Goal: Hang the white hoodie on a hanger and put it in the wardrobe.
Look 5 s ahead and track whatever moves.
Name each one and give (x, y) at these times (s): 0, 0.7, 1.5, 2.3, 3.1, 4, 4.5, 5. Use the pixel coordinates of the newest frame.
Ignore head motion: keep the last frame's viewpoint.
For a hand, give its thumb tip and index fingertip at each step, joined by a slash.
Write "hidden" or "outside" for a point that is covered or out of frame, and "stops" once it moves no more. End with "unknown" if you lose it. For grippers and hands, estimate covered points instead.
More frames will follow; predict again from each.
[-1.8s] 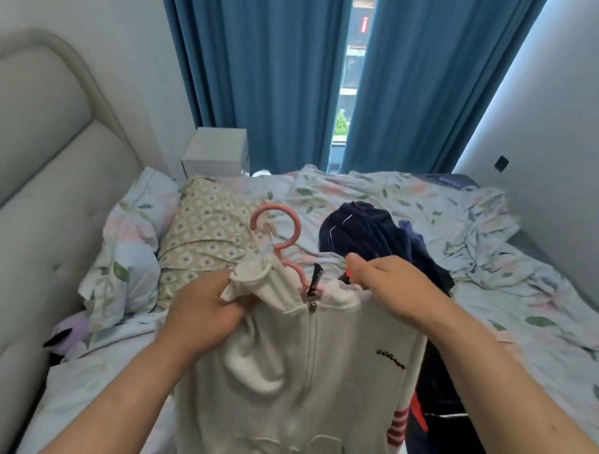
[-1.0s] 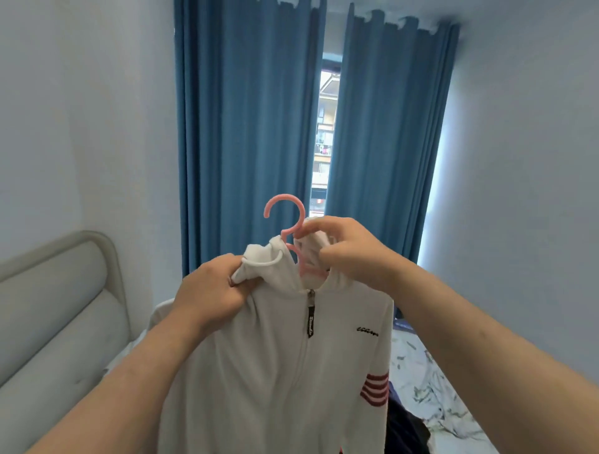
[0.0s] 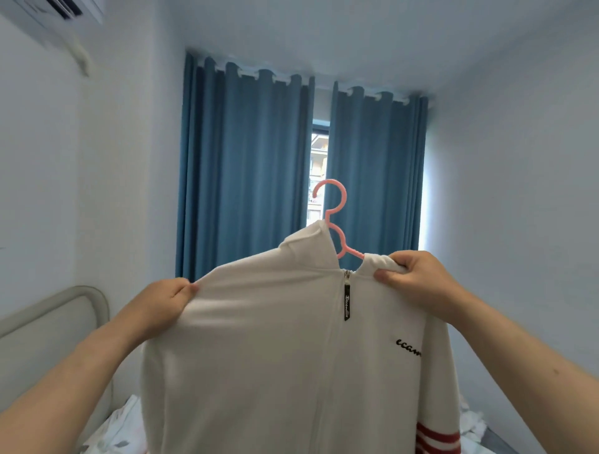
white zip hoodie: (309, 356) (299, 361) (296, 364) (378, 412) outside hidden hidden hidden
pink plastic hanger: (330, 220) (287, 238) (298, 245) (397, 281) outside hidden hidden hidden
left hand: (194, 286)/(180, 307) (267, 265)/(253, 281) (261, 271)/(265, 272) (336, 304)/(316, 319) outside outside unknown
right hand: (376, 273)/(388, 283) (368, 281)/(366, 299) (346, 291)/(355, 297) (451, 339)/(461, 351) outside unknown

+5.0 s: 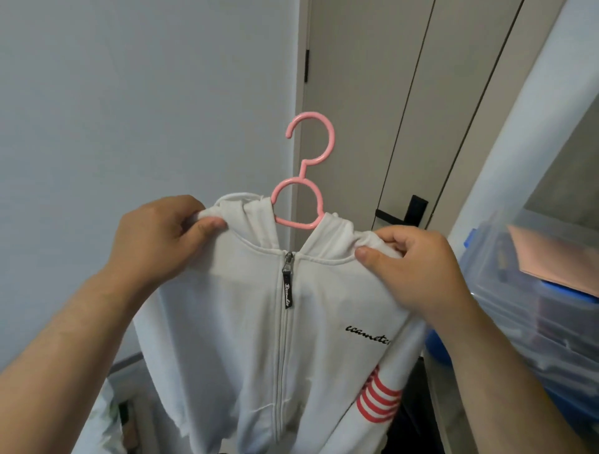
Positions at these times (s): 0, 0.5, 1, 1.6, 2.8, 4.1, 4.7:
white zip hoodie: (279, 337) (295, 278) (331, 321) hidden hidden hidden hidden
pink plastic hanger: (302, 177) (362, 168) (504, 240) hidden hidden hidden hidden
left hand: (217, 216)/(201, 226) (281, 181)/(270, 192) (377, 216)/(371, 226) unknown
right hand: (357, 247)/(359, 246) (381, 234)/(387, 239) (459, 359)/(482, 411) unknown

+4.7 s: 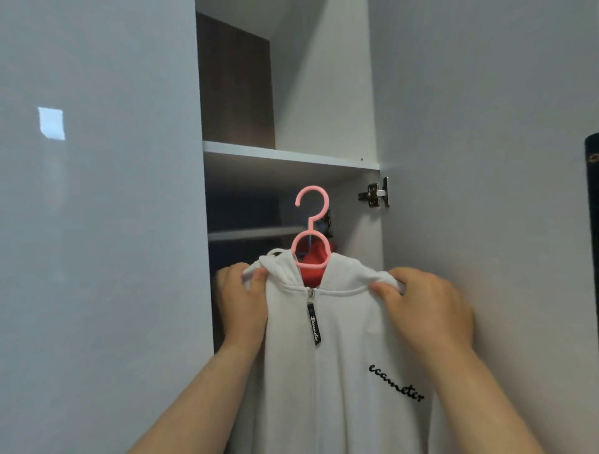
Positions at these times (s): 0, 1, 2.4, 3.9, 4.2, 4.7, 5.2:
white zip hoodie: (323, 365) (301, 312) (311, 356) (312, 397) (312, 397) hidden hidden
pink plastic hanger: (311, 229) (299, 232) (292, 249) (292, 249) (292, 249) hidden hidden
left hand: (261, 266)/(260, 275) (265, 223)/(254, 234) (276, 253)/(261, 235) outside/(103, 425) outside unknown
right hand: (377, 277)/(388, 289) (330, 262)/(334, 267) (345, 316)/(347, 314) (233, 428)/(228, 370) outside/(135, 426) outside unknown

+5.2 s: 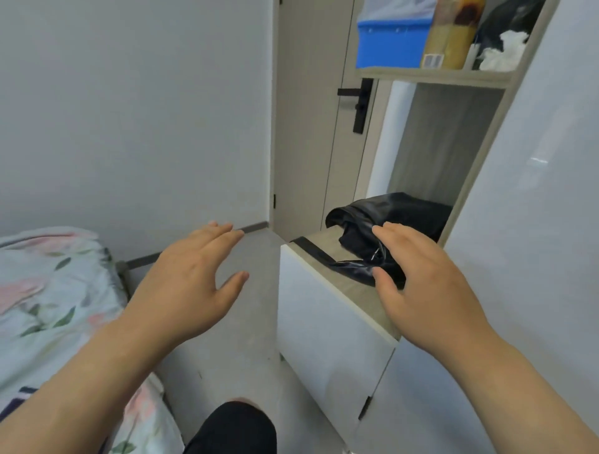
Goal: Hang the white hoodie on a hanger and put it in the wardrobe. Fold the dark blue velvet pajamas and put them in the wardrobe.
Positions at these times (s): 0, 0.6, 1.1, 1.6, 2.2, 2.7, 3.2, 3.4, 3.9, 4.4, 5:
left hand: (242, 278)/(236, 234) (138, 304)/(131, 264) outside outside outside outside outside outside outside outside outside
right hand: (374, 274)/(371, 229) (280, 305)/(277, 260) (83, 354)/(70, 316) outside outside outside (141, 359)/(121, 374) (86, 412)/(69, 401) outside outside (64, 429)/(57, 433)

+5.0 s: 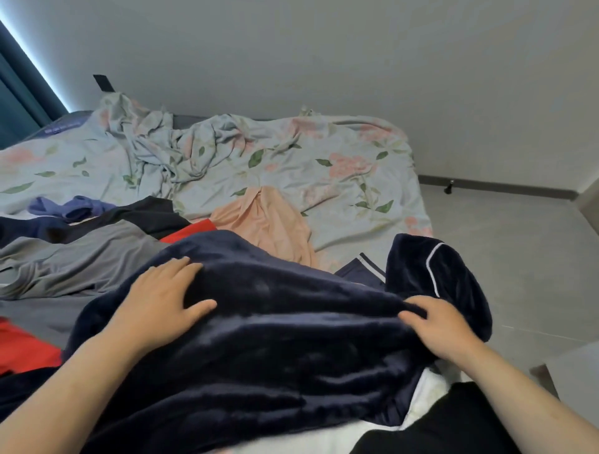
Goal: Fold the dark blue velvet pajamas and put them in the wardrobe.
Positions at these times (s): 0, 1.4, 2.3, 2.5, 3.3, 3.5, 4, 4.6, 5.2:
dark blue velvet pajama top: (262, 337) (251, 322) (307, 246) (300, 248) (299, 255) (283, 285) (298, 307) (291, 316) (224, 263)
left hand: (214, 300)/(196, 265) (238, 221)/(235, 237) (201, 291)/(209, 269) (219, 230)/(219, 234) (153, 241)/(146, 216) (323, 284)/(336, 234) (251, 384)/(230, 356) (354, 282)/(350, 283) (153, 194)/(124, 179)
right hand: (400, 312)/(398, 313) (390, 268)/(392, 274) (383, 211)/(371, 222) (409, 224)/(405, 221) (399, 311)/(392, 292) (377, 362)/(356, 356) (372, 398)/(368, 333) (464, 320)/(459, 308) (326, 303)/(328, 278)

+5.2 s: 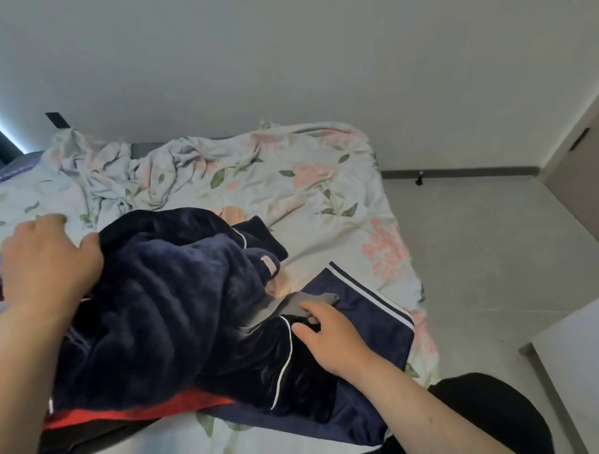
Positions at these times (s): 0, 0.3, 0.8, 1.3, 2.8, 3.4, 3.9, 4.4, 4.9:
dark blue velvet pajama top: (164, 304) (161, 308) (159, 310) (188, 280) hidden hidden outside (283, 255) (293, 259)
left hand: (91, 238)/(59, 225) (257, 283)/(259, 246) (238, 258)/(232, 252) (185, 170)/(149, 131) unknown
right hand: (291, 323)/(293, 296) (276, 306)/(261, 283) (296, 301)/(289, 281) (317, 211)/(354, 184) unknown

